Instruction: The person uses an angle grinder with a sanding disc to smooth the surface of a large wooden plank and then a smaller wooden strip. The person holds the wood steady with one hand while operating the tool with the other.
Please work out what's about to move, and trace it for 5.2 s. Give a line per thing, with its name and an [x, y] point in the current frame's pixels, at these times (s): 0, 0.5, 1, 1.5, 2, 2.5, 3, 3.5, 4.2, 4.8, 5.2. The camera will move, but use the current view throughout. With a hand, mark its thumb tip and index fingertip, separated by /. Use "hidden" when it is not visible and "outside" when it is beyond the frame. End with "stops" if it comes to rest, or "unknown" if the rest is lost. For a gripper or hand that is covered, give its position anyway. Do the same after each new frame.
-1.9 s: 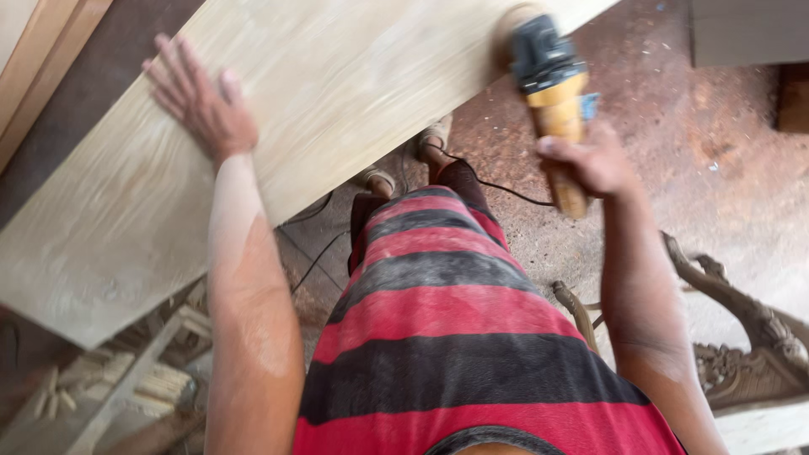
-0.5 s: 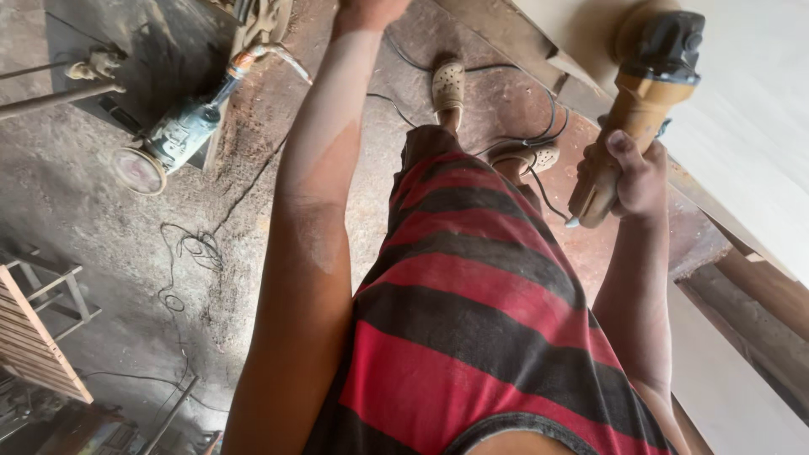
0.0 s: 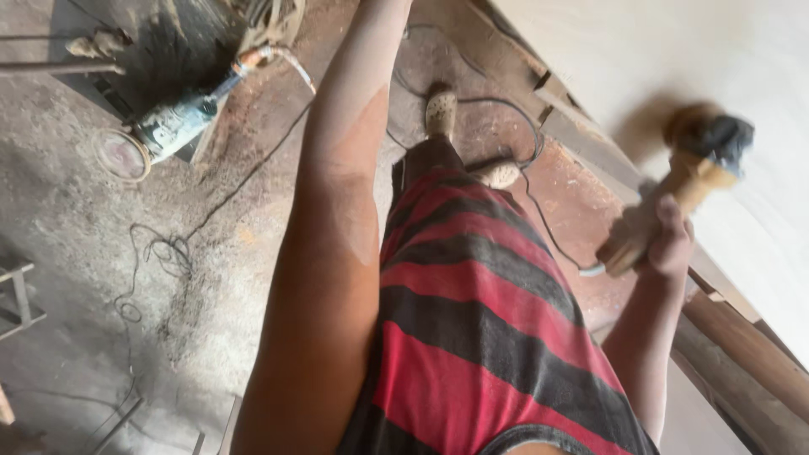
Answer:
yellow and black angle grinder: [689, 181] [631, 135] outside outside [515, 46] [472, 8] [561, 146] [640, 224] [643, 238] [578, 133] [585, 125]
right hand: [663, 202]/[643, 191] [602, 156]/[593, 146] outside outside [485, 73]/[489, 63] [447, 38]/[453, 41] [533, 162]/[537, 156] [616, 221]/[602, 215] [621, 235]/[612, 229] [547, 147]/[540, 153] [559, 138]/[553, 145]

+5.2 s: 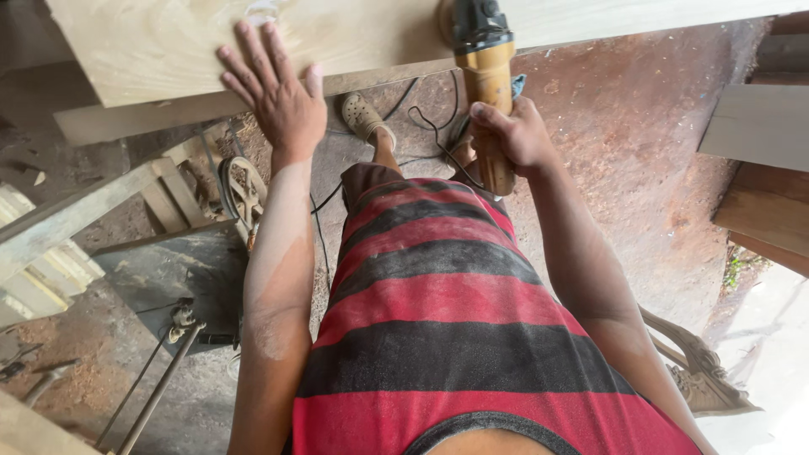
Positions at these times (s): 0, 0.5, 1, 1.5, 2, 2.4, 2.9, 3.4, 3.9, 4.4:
yellow and black angle grinder: [487, 76] [695, 68] outside [724, 48] [438, 60] [459, 44] [407, 54] [562, 36] [758, 43] [781, 64]
left hand: [311, 61]/[262, 24] [407, 44]/outside [477, 12]/outside [484, 32]/outside [242, 61]/[192, 35] [240, 61]/[191, 33] [243, 54]/[183, 25] [425, 89]/[394, 25] [522, 8]/outside outside
right hand: [479, 106]/[481, 110] [675, 91]/[659, 95] outside/[776, 76] [705, 74]/[679, 76] [438, 97]/[441, 98] [448, 78]/[452, 79] [404, 90]/[411, 93] [546, 62]/[542, 72] [738, 61]/[721, 71] [764, 84]/[738, 94]

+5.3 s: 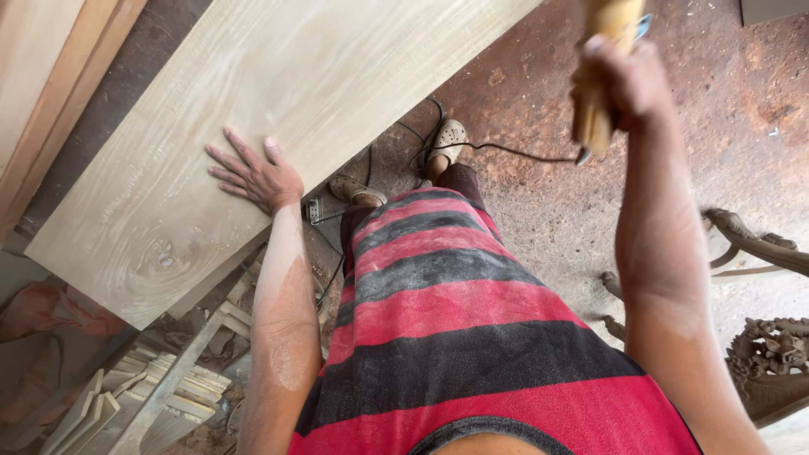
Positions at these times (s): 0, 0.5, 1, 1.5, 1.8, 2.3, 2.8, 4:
yellow and black angle grinder: [611, 28] [505, 88] [519, 75] [452, 121] [438, 131] [268, 242] [206, 262] [134, 326]
left hand: [268, 138]/[223, 129] [267, 139]/[222, 129] [263, 140]/[221, 129] [260, 141]/[225, 133] [270, 160]/[239, 142] [168, 274]/[148, 276] [171, 288]/[160, 288] [265, 315]/[264, 310]
right hand: [589, 48]/[588, 52] [498, 121]/[508, 121] [500, 107]/[506, 107] [445, 154]/[451, 152] [430, 155]/[436, 149] [276, 263]/[291, 254] [215, 279]/[232, 268] [146, 338]/[159, 325]

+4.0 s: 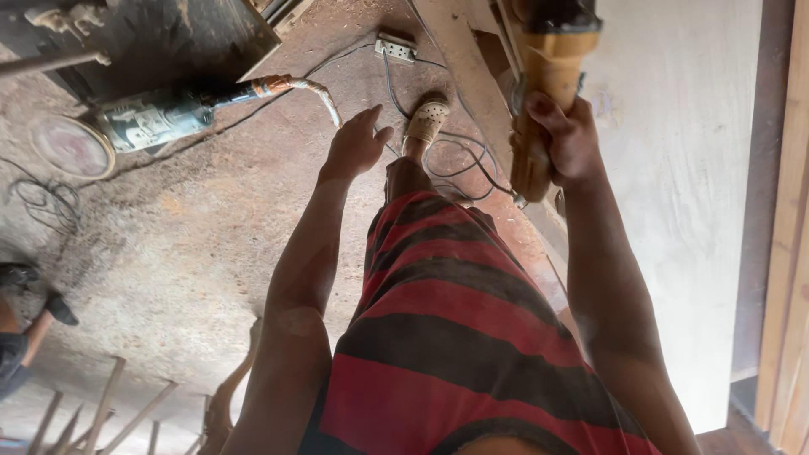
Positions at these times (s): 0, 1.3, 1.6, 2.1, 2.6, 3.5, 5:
yellow and black angle grinder: [554, 71] [635, 342] [635, 370] [623, 306] [576, 146] [589, 7] [638, 287]
left hand: [391, 131]/[379, 108] [578, 243]/[591, 197] [579, 278]/[598, 238] [555, 193]/[566, 147] unknown
right hand: [533, 101]/[524, 94] [622, 347]/[613, 333] [628, 372]/[611, 353] [608, 316]/[595, 300] [556, 175]/[548, 167] [574, 33]/[562, 34] [627, 288]/[616, 282]

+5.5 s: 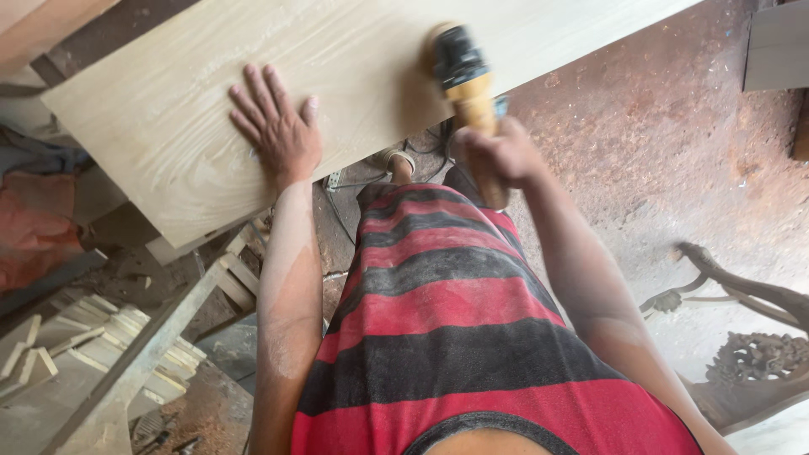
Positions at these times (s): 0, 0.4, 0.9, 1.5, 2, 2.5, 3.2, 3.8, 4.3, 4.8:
yellow and black angle grinder: [473, 104] [521, 74] [666, 8] outside [709, 6] outside outside [661, 52] outside [425, 90]
left hand: [310, 92]/[262, 64] [359, 93]/[309, 64] [427, 81]/[387, 37] [420, 80]/[386, 38] [421, 80]/[386, 38] [419, 83]/[385, 39] [417, 80]/[385, 38] [392, 77]/[350, 55] [345, 143]/[300, 143] [236, 200]/[197, 219]
right hand: [468, 132]/[469, 136] [511, 103]/[514, 108] [654, 31]/[643, 42] outside [699, 30]/[689, 42] outside [800, 30]/[771, 36] [663, 78]/[656, 84] outside [435, 120]/[433, 110]

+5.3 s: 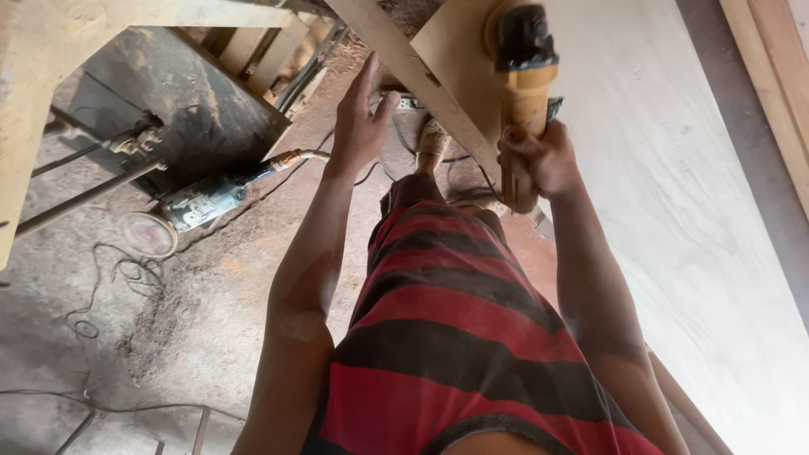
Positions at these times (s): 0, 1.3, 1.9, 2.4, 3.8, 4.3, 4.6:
yellow and black angle grinder: [526, 101] [613, 179] [561, 23] [626, 160] [681, 200] [732, 285] [748, 321]
left hand: [398, 91]/[372, 51] [490, 78]/[478, 16] [460, 81]/[436, 16] [545, 86]/[549, 15] [633, 72]/[656, 1] [665, 190]/[693, 142] [693, 241]/[727, 200]
right hand: [512, 134]/[509, 135] [594, 192]/[582, 179] [542, 52]/[534, 75] [610, 170]/[595, 176] [664, 210]/[645, 217] [732, 285]/[708, 278] [751, 322]/[725, 311]

